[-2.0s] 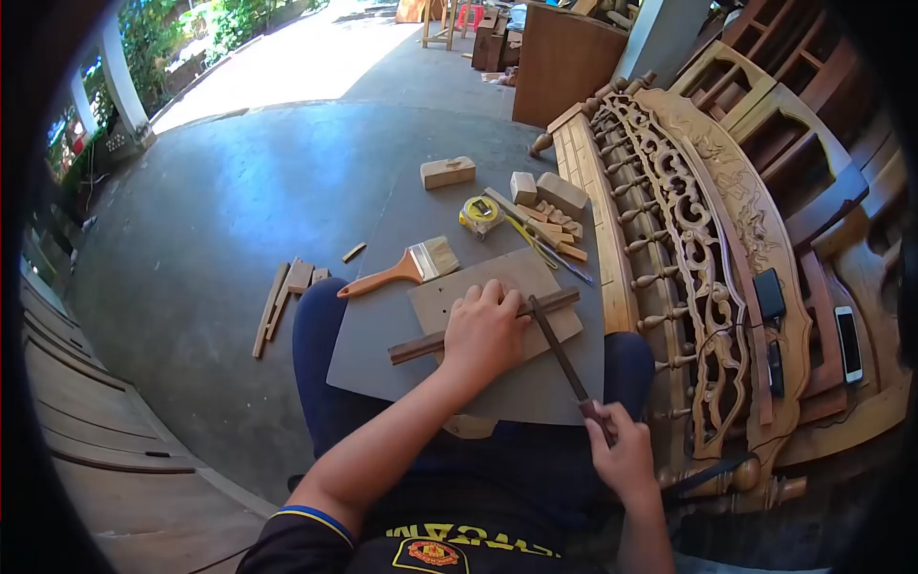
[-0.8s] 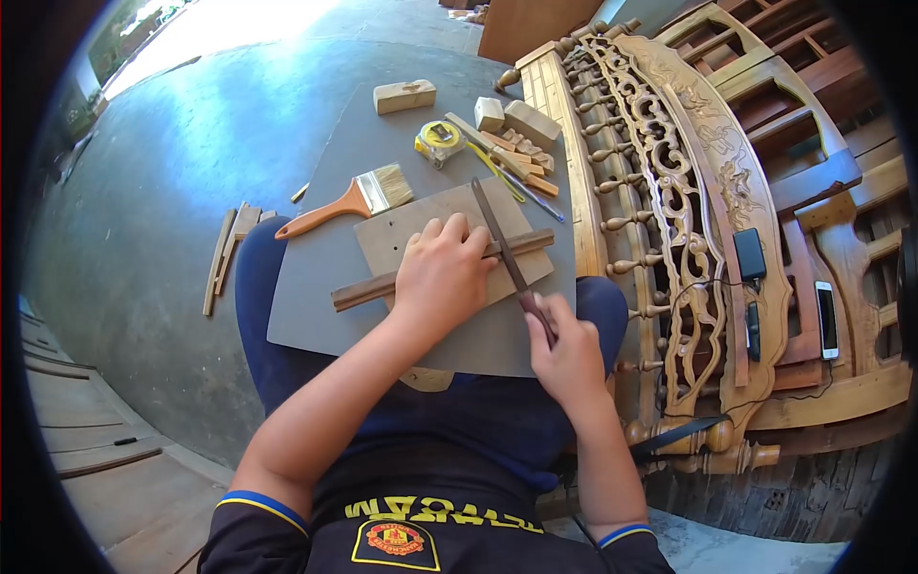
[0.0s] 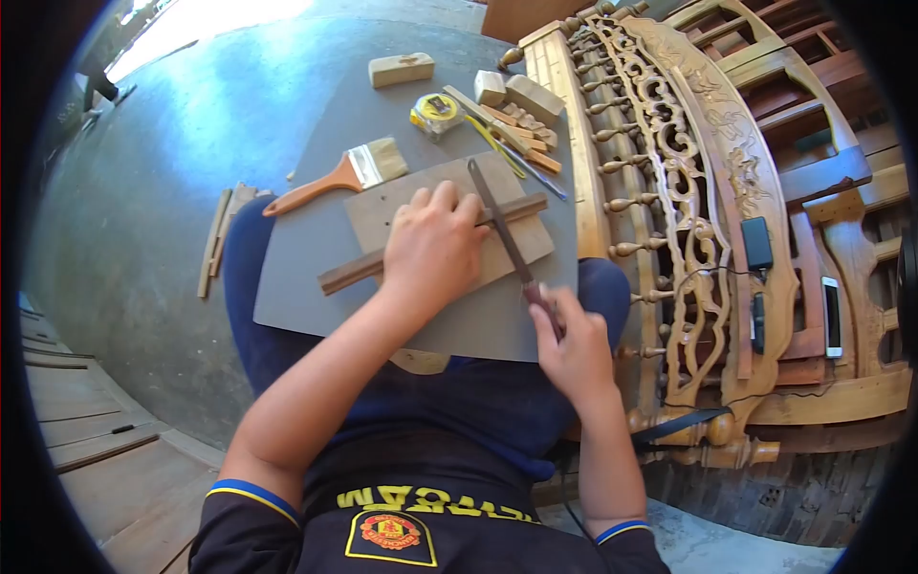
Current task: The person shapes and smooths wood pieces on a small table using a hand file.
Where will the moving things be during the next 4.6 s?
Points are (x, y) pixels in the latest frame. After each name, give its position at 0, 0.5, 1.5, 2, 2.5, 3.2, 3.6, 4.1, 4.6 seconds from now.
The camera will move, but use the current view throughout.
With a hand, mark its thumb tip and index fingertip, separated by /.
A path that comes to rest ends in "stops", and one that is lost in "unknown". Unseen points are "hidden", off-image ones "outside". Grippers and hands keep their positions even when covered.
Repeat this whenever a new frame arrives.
hand file with dark red handle: (514, 253) (522, 257) (520, 260) (509, 245) (512, 242) (524, 269) (545, 273) (508, 246) (528, 283)
right hand: (542, 306)/(545, 289) (548, 312)/(553, 308) (548, 313)/(551, 307) (532, 294)/(534, 287) (536, 302)/(542, 294) (544, 329)/(549, 321) (570, 328)/(575, 325) (527, 303)/(532, 295) (542, 337)/(549, 326)

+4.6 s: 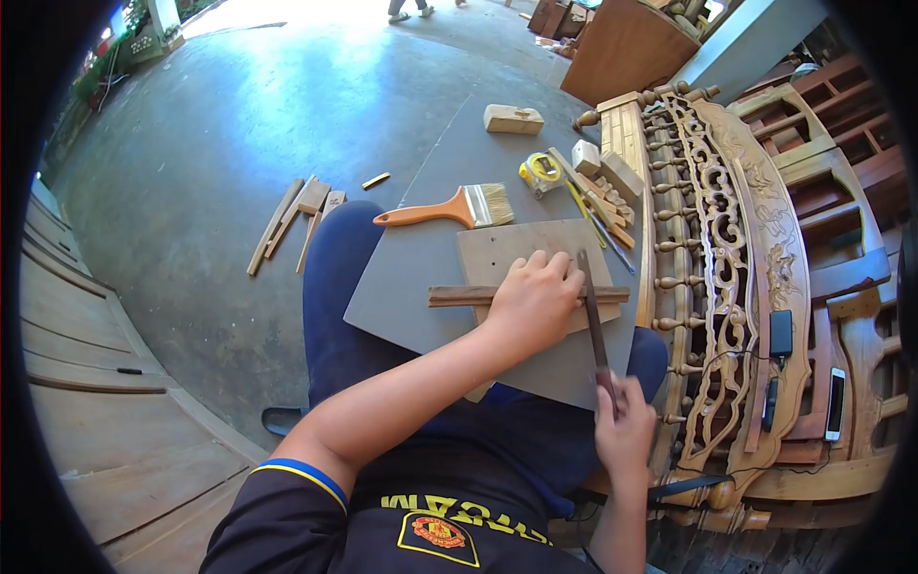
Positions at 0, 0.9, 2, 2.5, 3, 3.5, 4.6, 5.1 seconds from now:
hand file with dark red handle: (598, 340) (602, 367) (599, 356) (597, 339) (593, 310) (589, 302) (693, 346) (629, 342)
long dark wood strip: (531, 296) (529, 294) (530, 294) (530, 296) (533, 296) (530, 293) (554, 281) (567, 300)
left hand: (571, 304)/(566, 284) (569, 301)/(563, 283) (569, 301)/(564, 285) (570, 298)/(565, 283) (572, 297)/(566, 283) (571, 292)/(566, 277) (566, 283)/(572, 274) (575, 307)/(579, 294)
right hand: (600, 388)/(608, 379) (603, 417)/(609, 411) (604, 409)/(610, 400) (601, 385)/(607, 374) (600, 360)/(604, 346) (596, 350)/(602, 337) (653, 423)/(653, 404) (622, 408)/(607, 394)

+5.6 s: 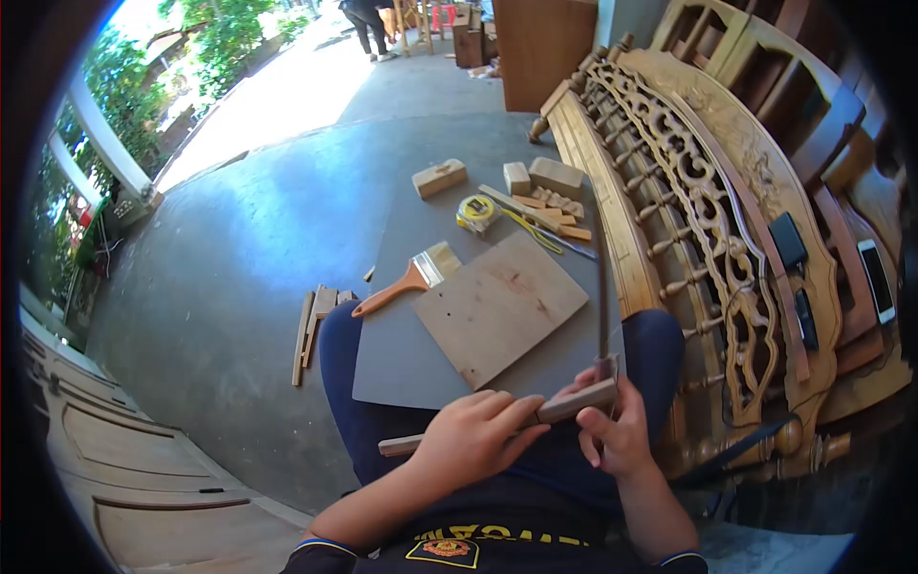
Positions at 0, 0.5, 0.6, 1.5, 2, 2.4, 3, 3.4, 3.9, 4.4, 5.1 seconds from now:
hand file with dark red handle: (604, 319) (539, 372) (535, 371) (550, 404) (574, 359) (609, 302) (538, 331) (534, 356) (517, 345) (517, 343) (529, 360)
long dark wood strip: (502, 420) (492, 462) (490, 464) (489, 474) (491, 455) (437, 373) (456, 346) stops
left hand: (540, 433)/(538, 404) (534, 476)/(511, 462) (531, 478)/(509, 466) (522, 491)/(501, 478) (521, 469)/(512, 450) (470, 373)/(465, 355) (497, 328)/(492, 321) (493, 331)/(489, 324) stops
right hand: (583, 405)/(585, 380) (542, 468)/(554, 446) (538, 475)/(552, 451) (535, 493)/(547, 471) (554, 439)/(568, 431) (611, 363)/(605, 353) (554, 392)/(565, 361) (555, 409)/(556, 375) (543, 404)/(541, 369) (544, 400)/(539, 369) (559, 410)/(553, 379)

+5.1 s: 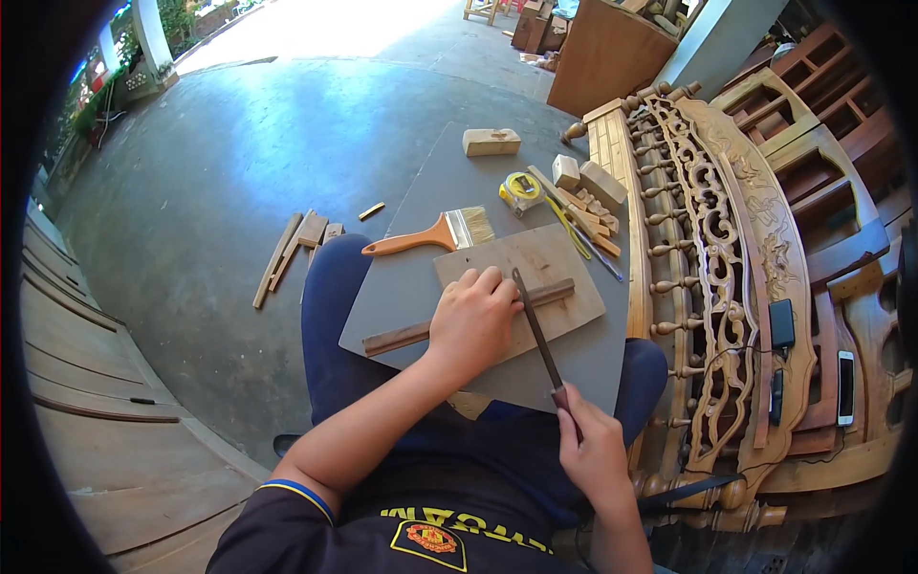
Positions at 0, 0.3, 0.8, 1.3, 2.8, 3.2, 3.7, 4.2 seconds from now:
hand file with dark red handle: (546, 356) (543, 349) (535, 331) (532, 324) (527, 305) (530, 309) (528, 307) (536, 328)
right hand: (562, 413)/(566, 381) (561, 409)/(561, 378) (556, 390)/(552, 362) (549, 378)/(548, 351) (540, 357)/(540, 335) (549, 360)/(548, 337) (543, 357)/(541, 342) (552, 382)/(550, 366)

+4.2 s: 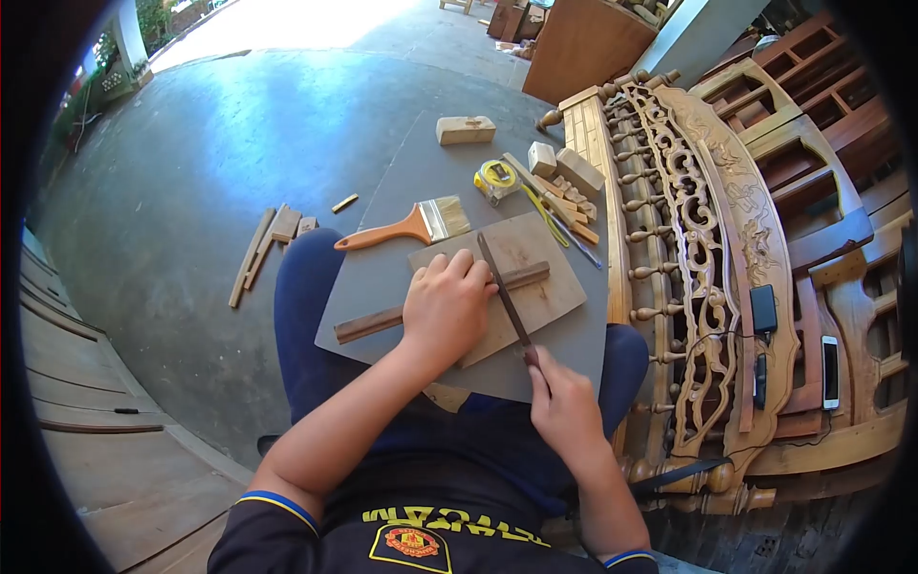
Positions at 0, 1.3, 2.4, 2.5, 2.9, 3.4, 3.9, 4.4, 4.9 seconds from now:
hand file with dark red handle: (515, 319) (505, 300) (504, 301) (504, 301) (510, 309) (610, 376) (607, 342) (564, 339) (692, 329)
long dark wood strip: (445, 303) (440, 296) (442, 295) (443, 296) (447, 294) (458, 286) (471, 295) (478, 303) (517, 361)
left hand: (486, 289)/(477, 285) (482, 277)/(473, 273) (489, 279)/(479, 273) (486, 283)/(476, 278) (485, 277)/(475, 272) (484, 271)/(478, 266) (491, 306)/(488, 284) (508, 304)/(506, 303) (532, 366)/(528, 375)
right hand: (533, 373)/(530, 356) (521, 346)/(520, 328) (524, 348)/(523, 326) (520, 355)/(518, 331) (527, 362)/(528, 336) (605, 439)/(613, 411) (598, 419)/(579, 398) (569, 400)/(565, 389) (624, 382)/(629, 343)

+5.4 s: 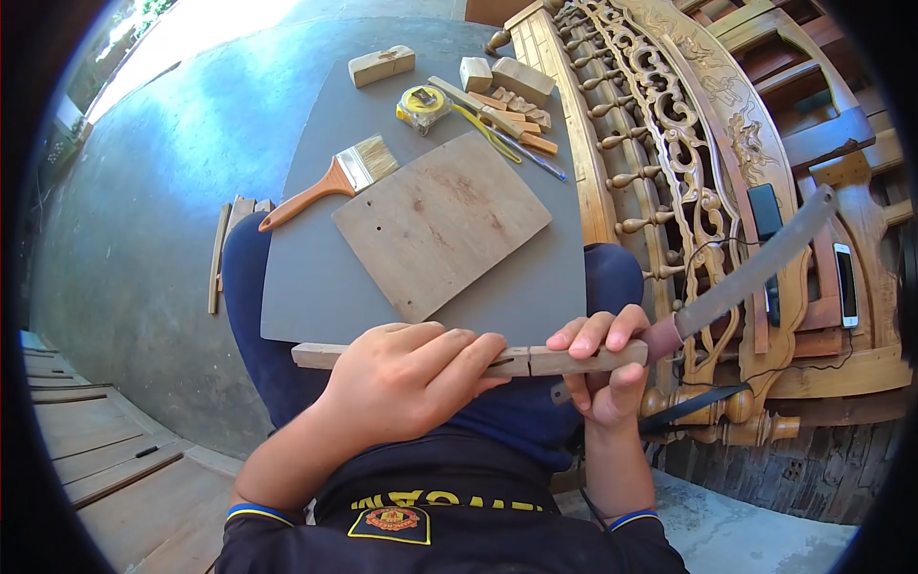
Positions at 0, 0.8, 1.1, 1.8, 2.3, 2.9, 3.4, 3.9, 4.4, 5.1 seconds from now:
hand file with dark red handle: (717, 298) (605, 290) (497, 268) (456, 254) (460, 268) (467, 274) (474, 280) (497, 307) (506, 316) (459, 262)
long dark wood strip: (470, 360) (408, 293) (380, 258) (392, 282) stops
left hand: (490, 380)/(490, 346) (430, 303)/(426, 274) (410, 260)/(411, 224) (431, 263)/(419, 248) stops
right hand: (636, 378)/(609, 338) (589, 287)/(563, 280) (515, 347)/(514, 320) (493, 328)/(493, 277) (504, 336)/(497, 293) (513, 339)/(504, 298) (519, 345)/(507, 306) (536, 371)/(525, 333) (545, 378)/(535, 340) (503, 320)/(492, 284)

